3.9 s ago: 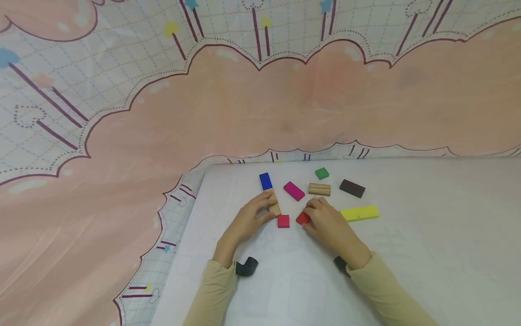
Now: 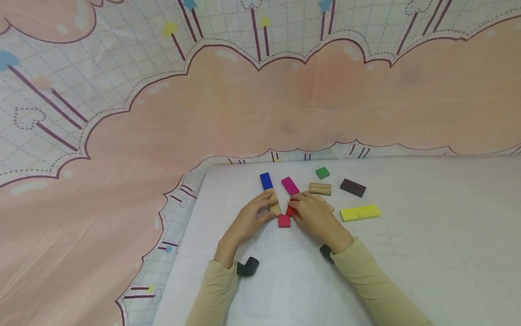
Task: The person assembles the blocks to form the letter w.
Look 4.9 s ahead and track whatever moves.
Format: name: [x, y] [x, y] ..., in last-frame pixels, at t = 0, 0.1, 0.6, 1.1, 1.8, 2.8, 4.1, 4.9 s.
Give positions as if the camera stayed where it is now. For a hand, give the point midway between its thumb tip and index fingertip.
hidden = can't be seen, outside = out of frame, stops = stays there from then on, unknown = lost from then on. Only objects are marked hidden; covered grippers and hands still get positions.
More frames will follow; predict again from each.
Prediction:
right hand: [284, 211] [284, 211] [283, 203] [282, 195] [285, 190] stops

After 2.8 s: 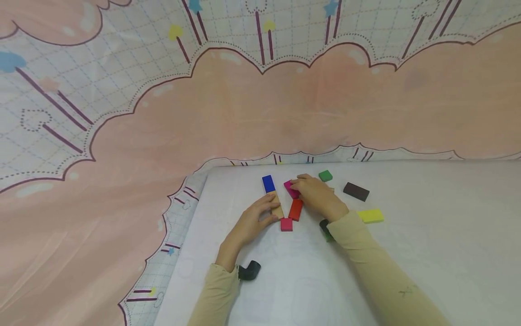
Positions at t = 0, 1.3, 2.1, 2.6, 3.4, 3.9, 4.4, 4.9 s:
right hand: [288, 193] [288, 191] [291, 193] [293, 193] [293, 195] [294, 195] [295, 193] [303, 186]

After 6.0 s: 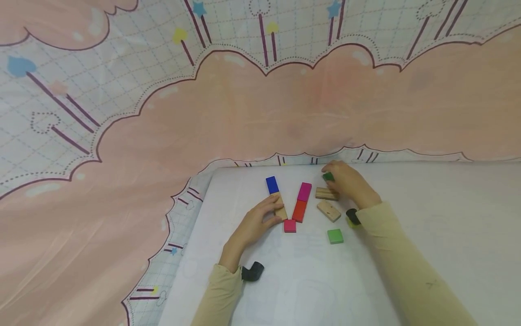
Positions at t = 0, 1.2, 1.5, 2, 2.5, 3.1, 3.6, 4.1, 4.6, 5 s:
darker green square block: [328, 177] [329, 177] [329, 177] [328, 177] [323, 178] [320, 179] [318, 179] stops
right hand: [319, 178] [323, 179] [323, 178] [322, 178] [316, 178] [313, 179] [311, 179] stops

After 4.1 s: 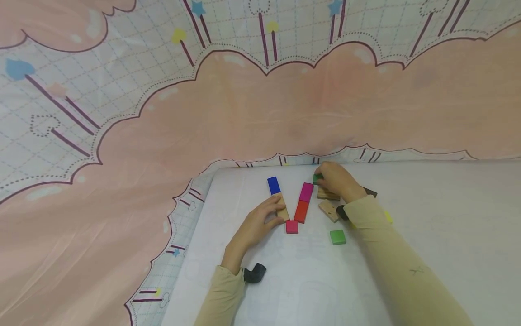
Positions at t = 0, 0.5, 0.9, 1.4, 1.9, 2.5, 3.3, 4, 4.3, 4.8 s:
right hand: [311, 179] [310, 179] [309, 180] [309, 179] [309, 178] [310, 177] [317, 183] [319, 189] stops

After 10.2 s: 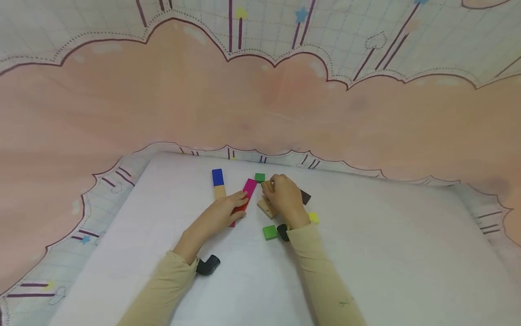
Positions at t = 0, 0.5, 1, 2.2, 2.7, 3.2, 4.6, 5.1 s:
right hand: [261, 186] [261, 196] [261, 202] [263, 206] [265, 206] [266, 207] [267, 206] [270, 205]

